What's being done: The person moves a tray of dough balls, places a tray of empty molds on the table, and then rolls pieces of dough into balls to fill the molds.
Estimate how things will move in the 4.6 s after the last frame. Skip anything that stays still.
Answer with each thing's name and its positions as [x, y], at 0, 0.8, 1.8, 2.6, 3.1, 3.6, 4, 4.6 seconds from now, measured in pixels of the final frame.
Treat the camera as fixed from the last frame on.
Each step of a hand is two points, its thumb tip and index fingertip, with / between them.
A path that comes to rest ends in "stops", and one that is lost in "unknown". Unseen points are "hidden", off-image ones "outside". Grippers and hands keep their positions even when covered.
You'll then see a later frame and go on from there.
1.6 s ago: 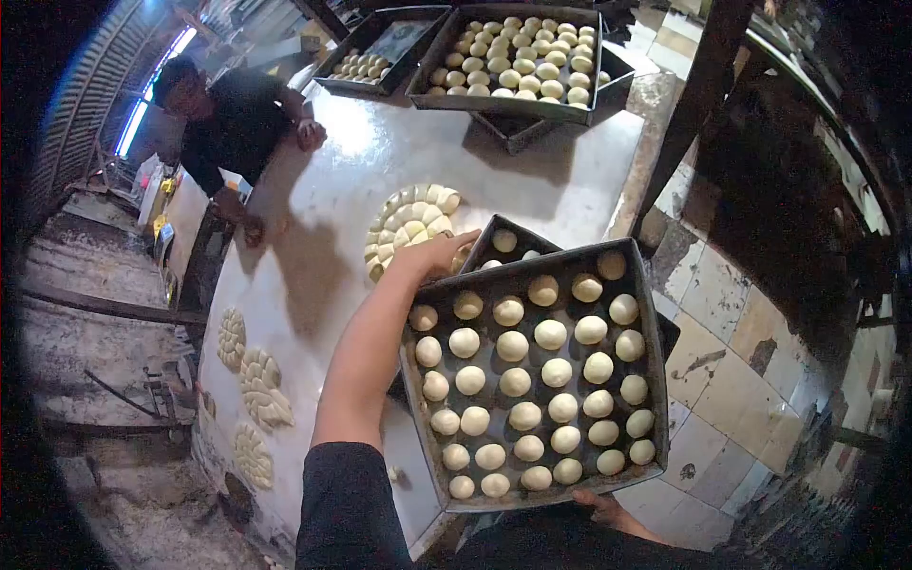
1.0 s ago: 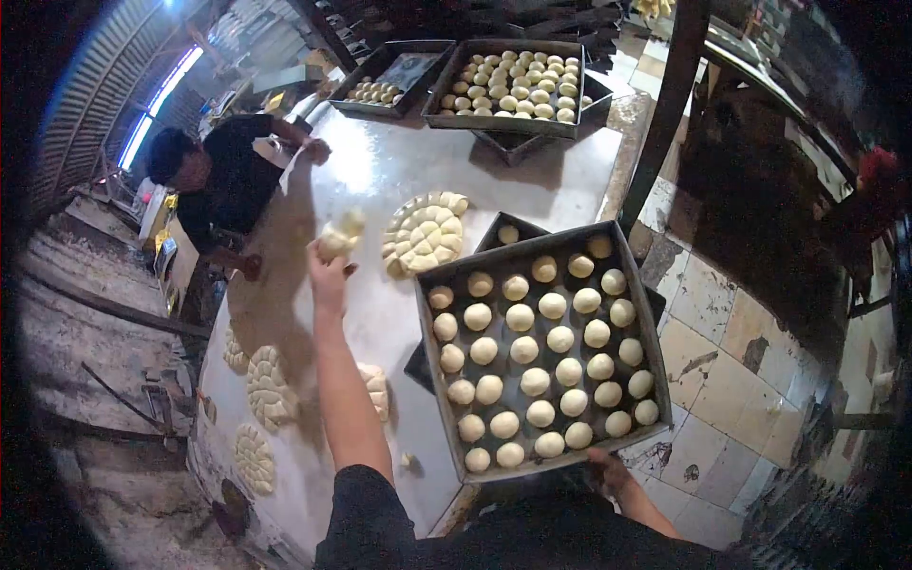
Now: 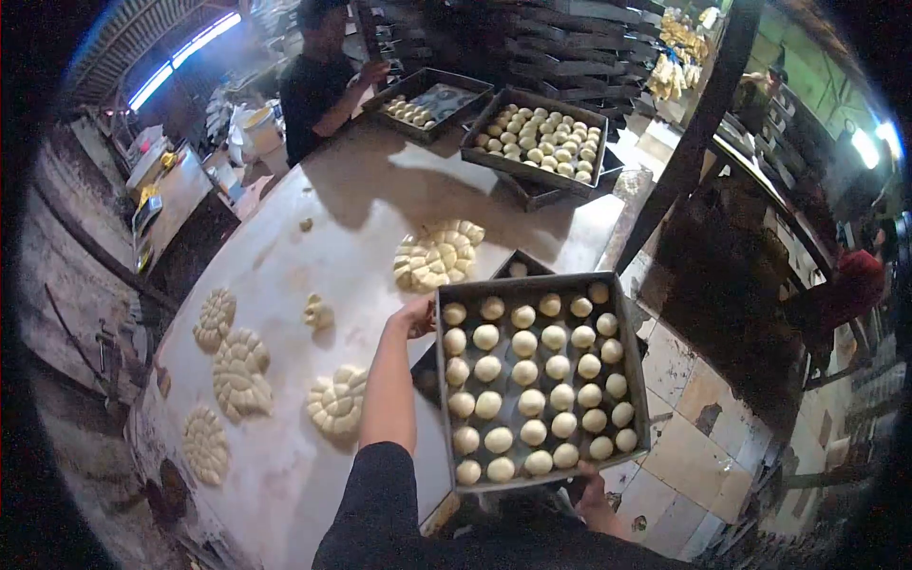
metal tray of dough balls: [542, 382] [562, 309] [544, 313] [544, 313] [544, 313] hidden hidden hidden
metal tray of dough balls: outside outside outside outside [382, 505] [558, 297] [550, 298] [580, 271]
left hand: [438, 290]/[451, 303] [469, 270]/[468, 278] outside outside outside [440, 336]/[446, 314] [413, 495]/[413, 485] outside
right hand: [584, 461]/[572, 451] [618, 387]/[604, 377] [345, 541]/[335, 532] outside [509, 555]/[492, 520] [641, 390]/[635, 393] [627, 406]/[651, 394] outside

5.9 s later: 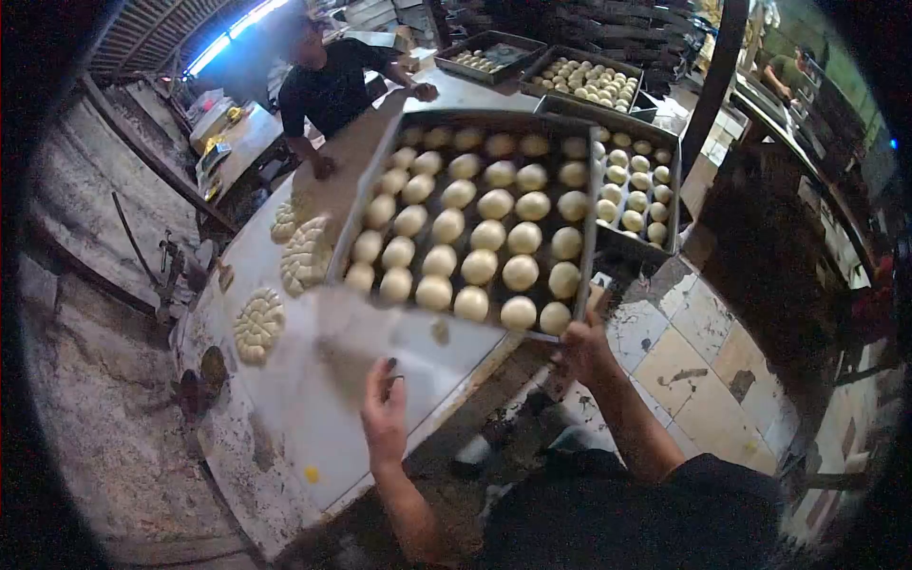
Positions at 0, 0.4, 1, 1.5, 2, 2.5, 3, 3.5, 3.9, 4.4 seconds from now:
metal tray of dough balls: [467, 221] [585, 165] [593, 142] stops
dark baking tray with round mold marks: hidden hidden hidden hidden [745, 544] [745, 544] [745, 544] [745, 543] [746, 537] [683, 502]
left hand: [396, 384]/[389, 365] [525, 455]/[515, 443] outside outside outside outside [730, 568]/[727, 563] [723, 569]/[714, 569] outside outside
right hand: [559, 329]/[556, 295] [589, 236]/[594, 225] [511, 380]/[504, 374] outside outside/[551, 569] outside outside [726, 542]/[723, 540] outside [711, 549]/[705, 551]

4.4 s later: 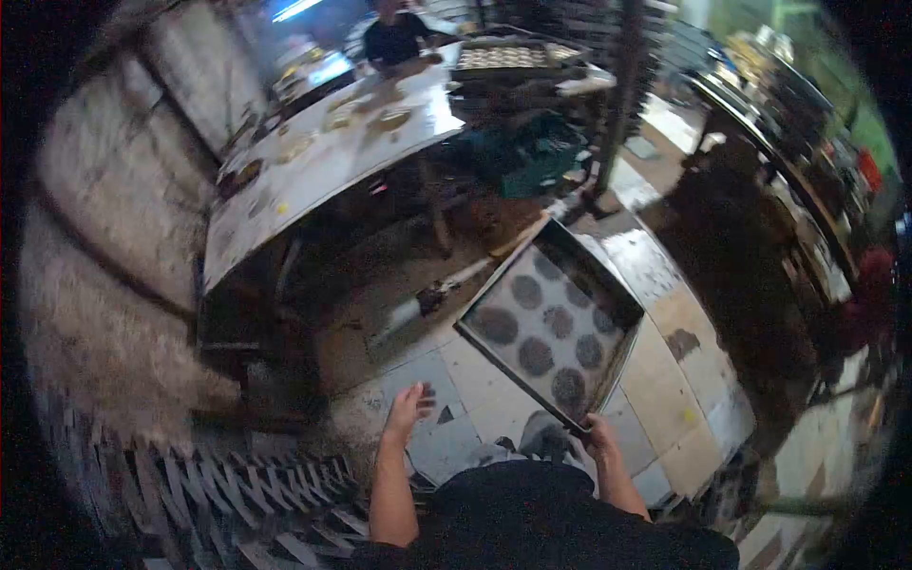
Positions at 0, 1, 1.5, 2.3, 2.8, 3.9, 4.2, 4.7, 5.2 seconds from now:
dark baking tray with round mold marks: [550, 322] [263, 263] [242, 241] [240, 226] stops
dough ball: hidden hidden hidden hidden hidden hidden [340, 166] [308, 189] [308, 175]
dough ball: hidden hidden hidden hidden hidden [414, 174] [355, 159] [364, 146] [372, 144]
left hand: [420, 385]/[430, 390] [278, 309]/[279, 328] [241, 261]/[240, 280] [366, 163]/[354, 159] [373, 157]/[360, 154] [365, 176]/[367, 176] [341, 161]/[345, 164] [305, 186]/[304, 191] [320, 169]/[315, 171]
right hand: [588, 416]/[581, 419] [330, 187]/[328, 192] [427, 223]/[434, 228] [423, 120]/[426, 122] [394, 108]/[399, 113] [415, 159]/[414, 166] [346, 156]/[351, 157] [356, 139]/[358, 146] [362, 149]/[362, 144]

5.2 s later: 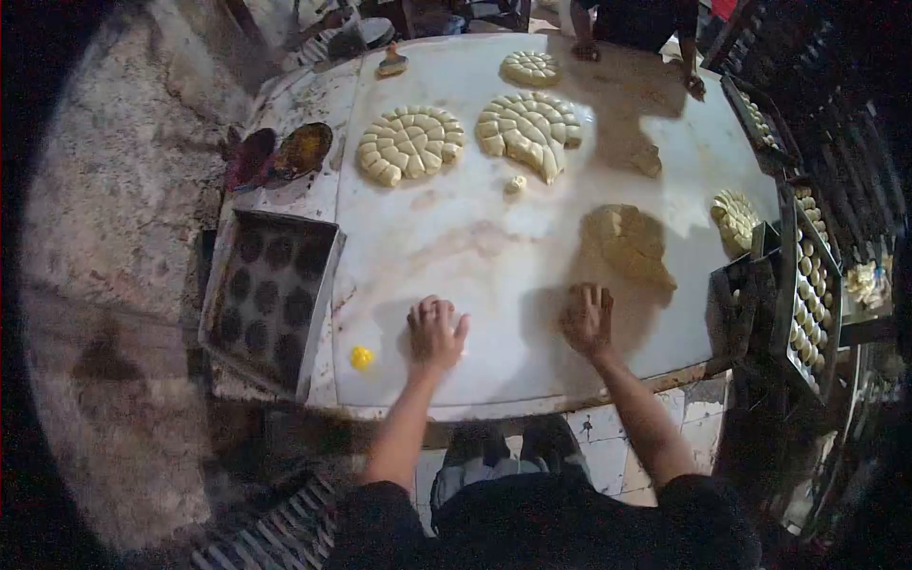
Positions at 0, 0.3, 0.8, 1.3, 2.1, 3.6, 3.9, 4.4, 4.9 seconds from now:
dough ball: [435, 325] [441, 379] [430, 355] [438, 342] [470, 389] [271, 369] stops
dough ball: [586, 313] [564, 376] [577, 345] [591, 317] [586, 365] [294, 384] stops
left hand: [465, 325]/[452, 318] [465, 371]/[459, 362] [455, 361]/[454, 355] [462, 340]/[458, 335] [491, 378]/[480, 370] [266, 365]/[264, 353] [278, 370]/[278, 359] [555, 370]/[557, 352] [583, 419]/[576, 389]
right hand: [565, 316]/[571, 306] [548, 372]/[549, 362] [561, 340]/[560, 333] [568, 318]/[571, 309] [574, 369]/[570, 356] [306, 382]/[301, 371] [508, 374]/[505, 361] [681, 290]/[684, 288] [650, 312]/[644, 317]

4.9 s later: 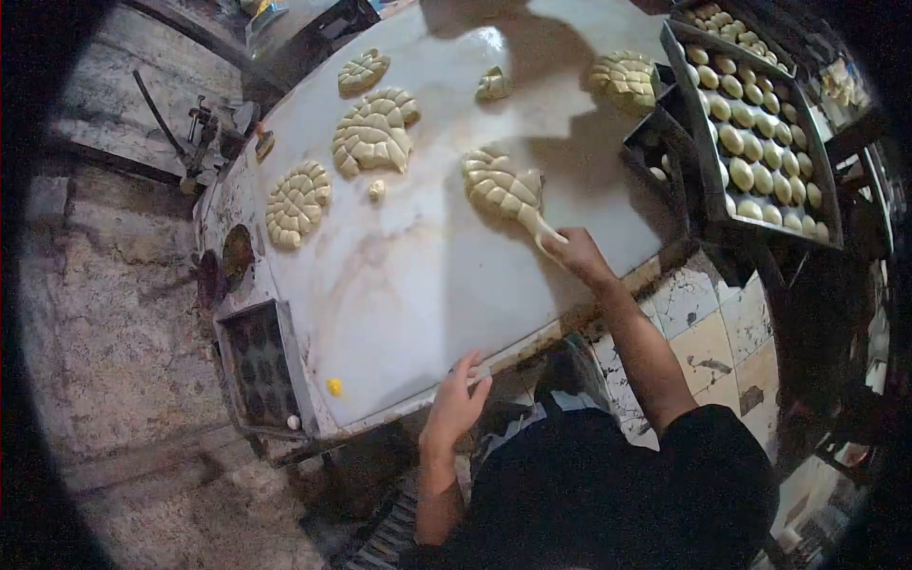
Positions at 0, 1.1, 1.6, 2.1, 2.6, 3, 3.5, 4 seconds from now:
dough ball: hidden [385, 414] [411, 322] [407, 339] [392, 370] [398, 368] [409, 372] [409, 370]
dough ball: [550, 238] [466, 401] [470, 296] [458, 311] [470, 322] [471, 321] [497, 310] [430, 363]
left hand: [489, 381]/[477, 353] [373, 418]/[372, 407] [419, 308]/[414, 310] [416, 321]/[409, 320] [404, 358]/[400, 353] [410, 356]/[405, 352] [420, 354]/[410, 351] [382, 354]/[412, 356]
right hand: [544, 238]/[553, 242] [454, 415]/[459, 402] [466, 299]/[456, 290] [446, 316]/[440, 311] [454, 318]/[450, 313] [457, 322]/[450, 313] [484, 320]/[471, 313] [430, 375]/[409, 354]

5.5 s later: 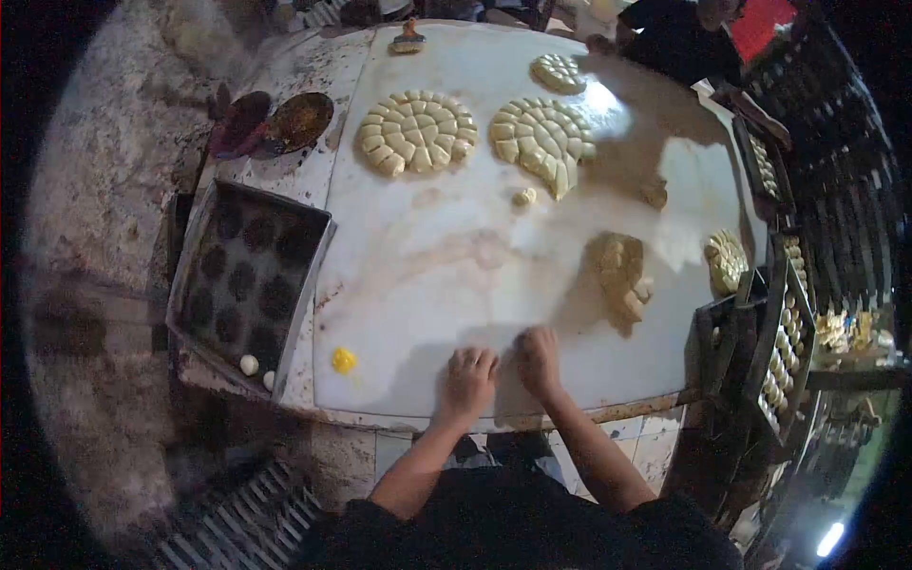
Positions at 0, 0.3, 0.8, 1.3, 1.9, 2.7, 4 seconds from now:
dough ball: [473, 369] [449, 340] [474, 395] [440, 380] [214, 340] stops
dough ball: [534, 349] [563, 322] [550, 363] [465, 392] [231, 353] stops
left hand: [489, 359]/[483, 352] [465, 332]/[460, 331] [471, 409]/[449, 402] [326, 478]/[323, 476] [205, 422]/[206, 417] [244, 365]/[230, 349] [481, 484]/[475, 470]
right hand: [525, 345]/[530, 335] [549, 330]/[548, 318] [545, 369]/[538, 353] [437, 383]/[428, 367] [221, 344]/[222, 321] [311, 408]/[300, 396] [494, 492]/[492, 471]

